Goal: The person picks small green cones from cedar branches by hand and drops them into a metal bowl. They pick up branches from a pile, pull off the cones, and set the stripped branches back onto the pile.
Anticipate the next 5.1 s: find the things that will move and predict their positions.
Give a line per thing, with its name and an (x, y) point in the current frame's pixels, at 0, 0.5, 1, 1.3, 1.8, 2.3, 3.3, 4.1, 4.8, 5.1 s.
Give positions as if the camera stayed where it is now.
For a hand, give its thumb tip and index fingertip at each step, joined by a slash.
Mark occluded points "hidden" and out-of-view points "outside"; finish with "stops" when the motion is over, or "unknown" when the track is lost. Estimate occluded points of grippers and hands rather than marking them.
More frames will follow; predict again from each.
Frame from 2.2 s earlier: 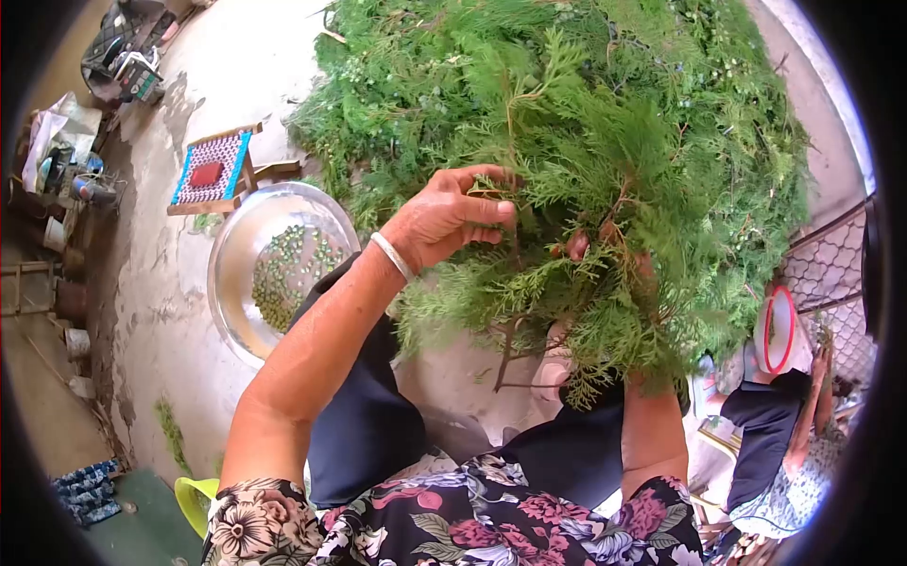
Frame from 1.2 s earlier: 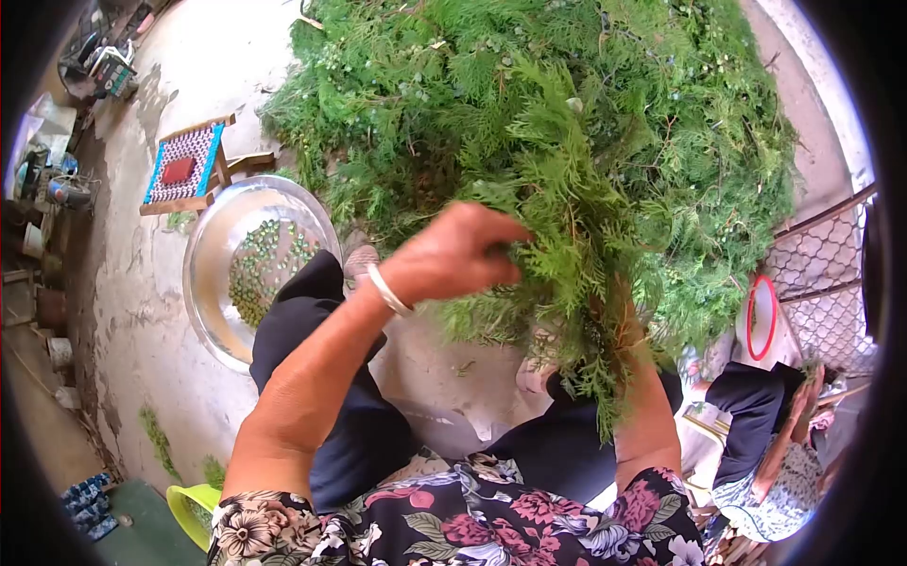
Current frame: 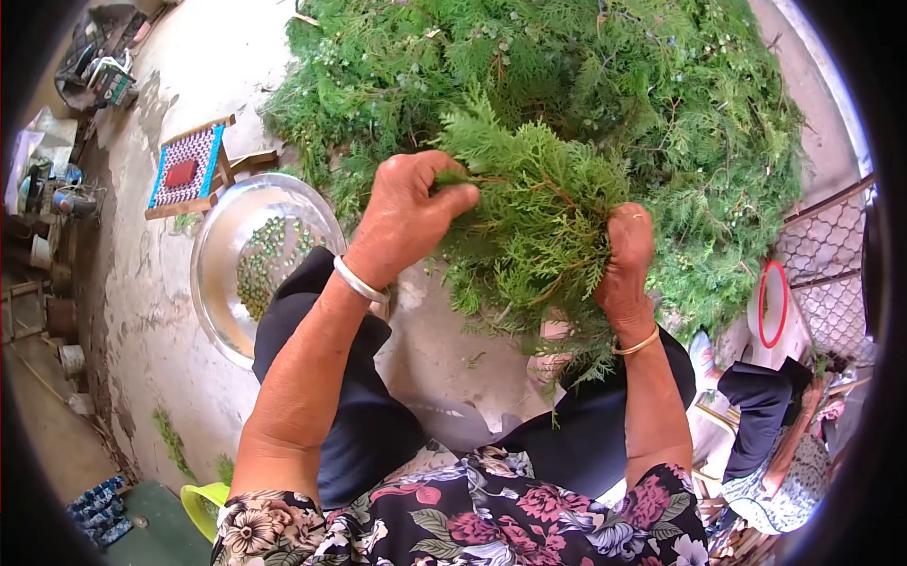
large cedar branch: (546, 219) (548, 215) (540, 215) (539, 218) (538, 222) (542, 227) (539, 227) (577, 219) (609, 224) (607, 227)
handful of small green cones: hidden hidden hidden hidden hidden hidden hidden (380, 139) (417, 181) (428, 190)
left hand: (463, 194)/(454, 184) (446, 170)/(448, 172) (482, 193)/(465, 195) (474, 182)/(472, 163) (477, 183)/(483, 170) (468, 201)/(460, 180) (470, 200)/(474, 176) (364, 118)/(390, 124) (430, 145)/(440, 146) (492, 216)/(488, 207)
right hand: (594, 239)/(603, 224) (615, 244)/(616, 222) (601, 243)/(598, 221) (600, 242)/(602, 225) (593, 249)/(591, 231) (605, 244)/(609, 229) (604, 244)/(605, 232) (609, 233)/(608, 218) (632, 201)/(593, 249) (640, 202)/(597, 249)

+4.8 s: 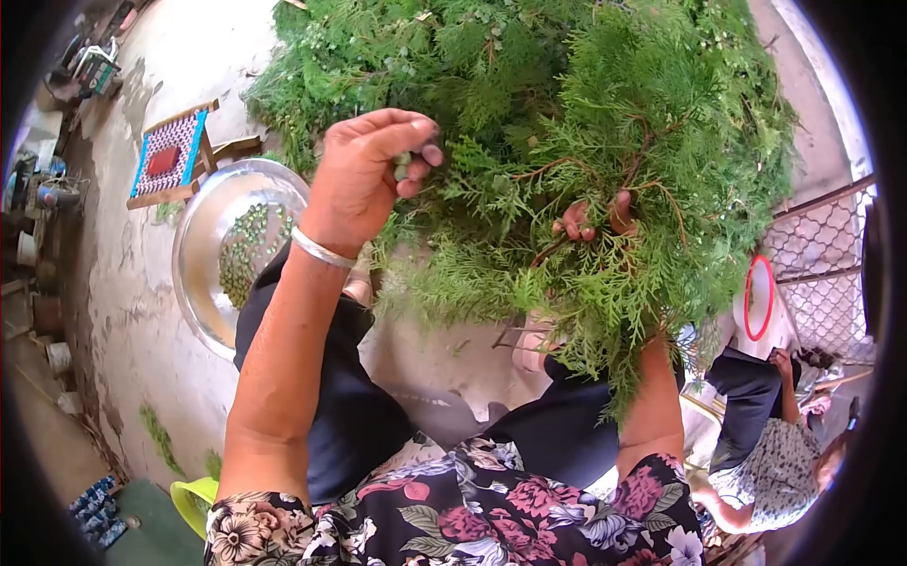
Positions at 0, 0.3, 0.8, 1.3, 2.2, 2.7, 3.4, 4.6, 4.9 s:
large cedar branch: (602, 212) (600, 215) (589, 222) (618, 228) (632, 220) (609, 232) (453, 177) hidden hidden
handful of small green cones: (407, 163) (418, 172) (436, 189) (271, 144) hidden hidden hidden hidden hidden
left hand: (422, 125)/(431, 127) (484, 200)/(480, 191) (472, 154)/(467, 160) (274, 121)/(281, 112) (508, 314)/(488, 266) (540, 299)/(549, 243) (428, 317)/(456, 286) (139, 377)/(125, 371) (332, 202)/(323, 177)
right hand: (626, 190)/(585, 236) (634, 191)/(590, 236) (623, 194)/(584, 240) (669, 190)/(638, 208) (674, 181)/(651, 189) (646, 186)/(621, 175) (660, 181)/(621, 185) (622, 195)/(607, 202) (613, 196)/(594, 202)

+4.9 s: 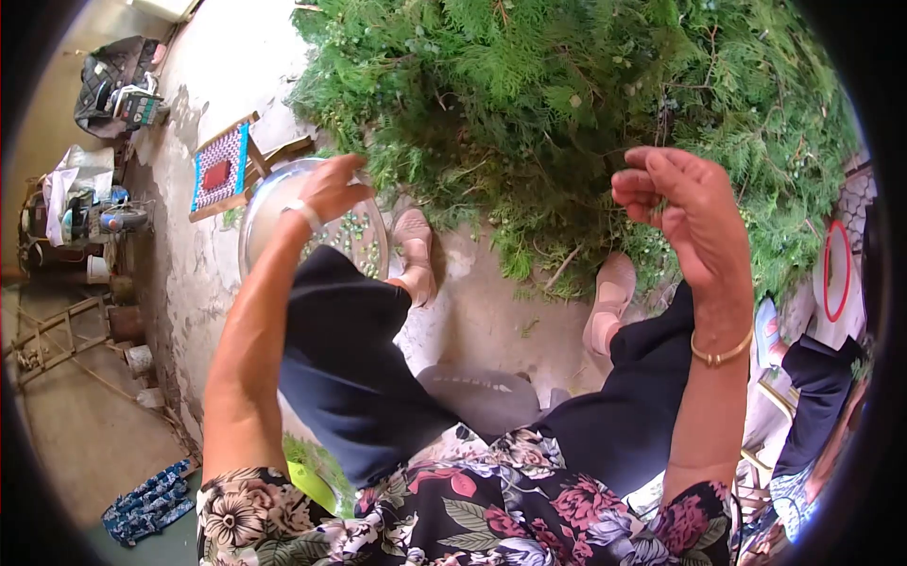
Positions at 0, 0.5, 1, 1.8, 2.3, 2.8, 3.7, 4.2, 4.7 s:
medium cedar branch with long stem: hidden hidden (464, 185) (664, 138) (606, 154) (622, 160) (666, 167) (586, 151) (575, 153)
handful of small green cones: hidden hidden hidden hidden hidden (555, 167) (463, 148) (513, 175) hidden
left hand: (367, 193)/(357, 170) (418, 171)/(374, 154) (495, 214)/(488, 206) (561, 251)/(582, 177) (495, 143)/(491, 128) (572, 157)/(576, 166) (482, 113)/(485, 119) (515, 115)/(534, 137) (553, 139)/(571, 153)
right hand: (650, 151)/(633, 161) (615, 144)/(609, 174) (628, 150)/(616, 164) (687, 108)/(675, 122) (663, 89)/(652, 98) (680, 91)/(660, 100) (714, 106)/(697, 105) (600, 117)/(593, 133) (564, 150)/(559, 143)

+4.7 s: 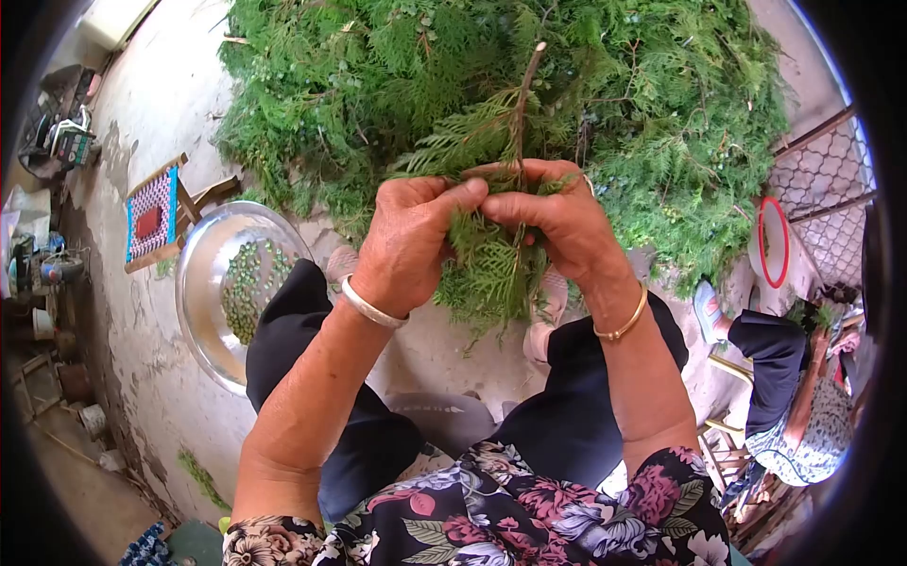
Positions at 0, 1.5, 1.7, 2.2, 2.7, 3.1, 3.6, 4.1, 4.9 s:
medium cedar branch with long stem: (499, 191) (578, 201) (578, 204) (584, 195) (603, 215) (599, 201) (611, 212) (510, 178) (598, 213)
left hand: (478, 181)/(496, 191) (528, 243)/(516, 238) (521, 252)/(509, 247) (497, 244)/(487, 230) (519, 224)/(516, 234) (536, 246)/(535, 251) (483, 198)/(491, 213) (480, 177)/(486, 192) (540, 260)/(539, 247)
right hand: (488, 189)/(483, 181) (612, 130)/(611, 150) (605, 137)/(604, 152) (630, 135)/(621, 143) (648, 131)/(640, 137) (648, 139)/(644, 145) (642, 130)/(632, 145) (493, 191)/(485, 174) (619, 128)/(611, 137)

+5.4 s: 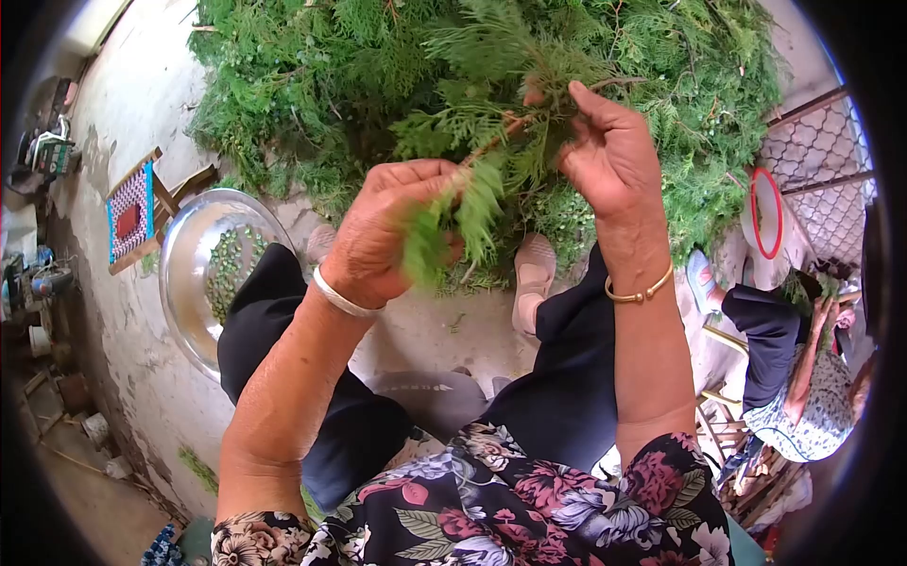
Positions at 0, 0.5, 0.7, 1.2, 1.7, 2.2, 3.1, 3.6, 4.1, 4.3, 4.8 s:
medium cedar branch with long stem: (503, 130) (522, 123) (538, 128) (525, 125) (555, 117) (527, 124) (407, 125) (159, 348) hidden hidden hidden
handful of small green cones: hidden (438, 246) (449, 274) (454, 232) (452, 278) (158, 238) hidden hidden hidden hidden hidden
left hand: (466, 178)/(478, 180) (470, 183)/(466, 222) (489, 220)/(498, 241) (456, 160)/(482, 190) (471, 225)/(492, 278) (140, 214)/(163, 208) (430, 223)/(424, 166) (158, 370)/(159, 348) (169, 506)/(167, 511) (147, 369)/(138, 359) (378, 224)/(366, 225)
right hand: (582, 82)/(556, 78) (597, 86)/(577, 82) (614, 86)/(599, 80) (591, 79)/(584, 73) (635, 82)/(621, 77) (597, 81)/(585, 74) (568, 106)/(506, 120) (557, 113)/(538, 128) (550, 116)/(534, 130) (550, 120)/(536, 133) (555, 111)/(541, 131)

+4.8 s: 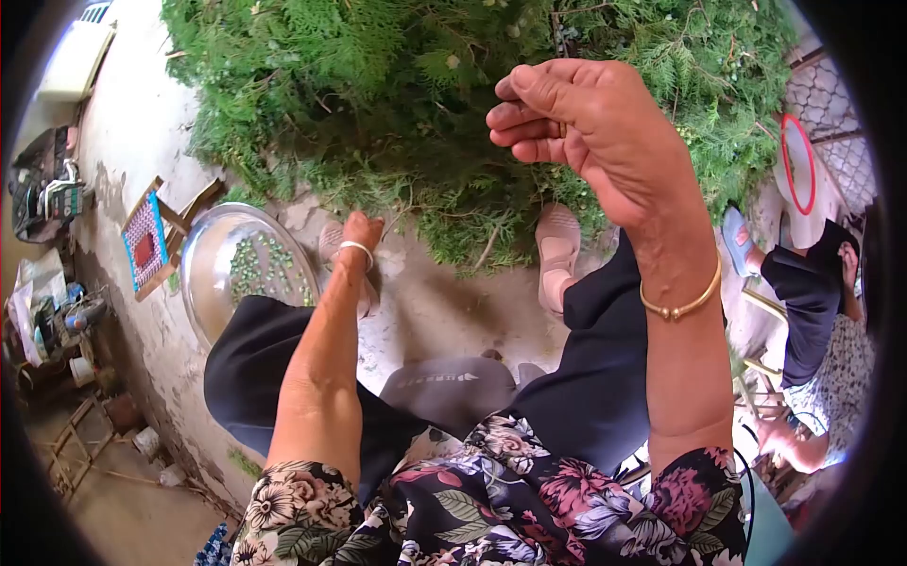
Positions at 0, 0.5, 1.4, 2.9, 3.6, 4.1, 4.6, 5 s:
small cedar sprig: (383, 201) (388, 102) (424, 88) (391, 190) (403, 195) (407, 191) (416, 173) (413, 187)
handful of small green cones: hidden hidden hidden hidden hidden (212, 142) (298, 201) hidden
left hand: (384, 214)/(373, 217) (377, 171)/(389, 169) (275, 168)/(268, 140) (264, 126)/(270, 126) (333, 146)/(338, 144) (207, 119)/(223, 121) (293, 146)/(315, 161) (266, 134)/(272, 138)
right hand: (517, 70)/(510, 99) (466, 94)/(478, 125) (431, 131)/(406, 121) (405, 224)/(421, 220) (420, 223)/(455, 220) (409, 207)/(413, 206) (416, 181)/(423, 179) (406, 180)/(420, 183)

